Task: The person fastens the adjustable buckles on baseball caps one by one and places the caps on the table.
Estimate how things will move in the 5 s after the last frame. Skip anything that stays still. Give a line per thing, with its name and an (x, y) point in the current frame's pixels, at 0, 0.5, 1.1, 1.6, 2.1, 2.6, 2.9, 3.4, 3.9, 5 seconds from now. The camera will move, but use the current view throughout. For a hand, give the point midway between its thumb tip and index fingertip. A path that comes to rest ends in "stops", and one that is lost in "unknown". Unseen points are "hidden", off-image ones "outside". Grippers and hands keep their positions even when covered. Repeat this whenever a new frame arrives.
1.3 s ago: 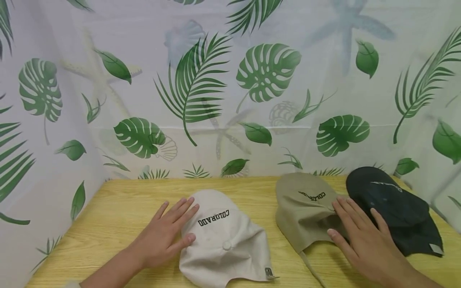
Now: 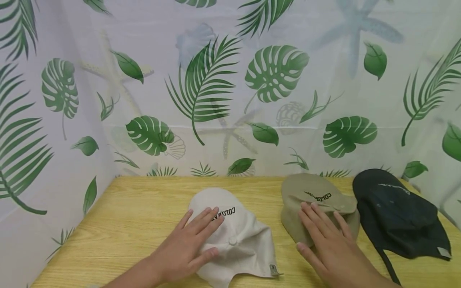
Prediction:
white COLORADO baseball cap: (227, 234) (227, 234) (227, 234) (227, 234) (234, 229) (236, 228) (235, 227) (235, 227) (235, 227) (236, 223)
left hand: (228, 226) (244, 233) (247, 237) (248, 244) (249, 253) (252, 252) (256, 253) (259, 271) (254, 275) (252, 270)
right hand: (298, 220) (284, 225) (275, 250) (275, 272) (274, 267) (273, 269) (274, 268) (273, 264) (274, 266) (273, 260)

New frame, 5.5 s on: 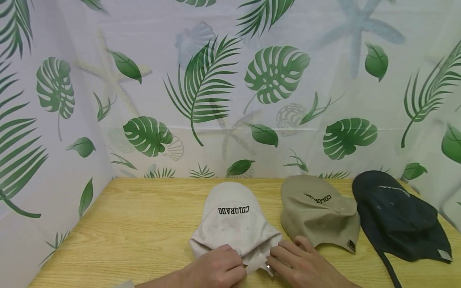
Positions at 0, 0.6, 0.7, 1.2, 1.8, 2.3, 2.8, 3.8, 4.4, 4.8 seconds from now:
left hand: (249, 266) (259, 267) (258, 267) (251, 267) (254, 265) (252, 267) (253, 265) stops
right hand: (272, 265) (273, 267) (273, 267) (272, 266) (270, 265) (270, 270) (270, 259) (265, 259) stops

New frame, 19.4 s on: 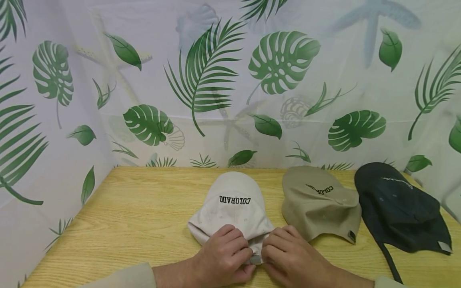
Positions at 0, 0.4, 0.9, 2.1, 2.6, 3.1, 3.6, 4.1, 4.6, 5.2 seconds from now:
right hand: (267, 252) (268, 252) (271, 251) (267, 250) (270, 250) (272, 249) (275, 249) (278, 248) (268, 250) (272, 250)

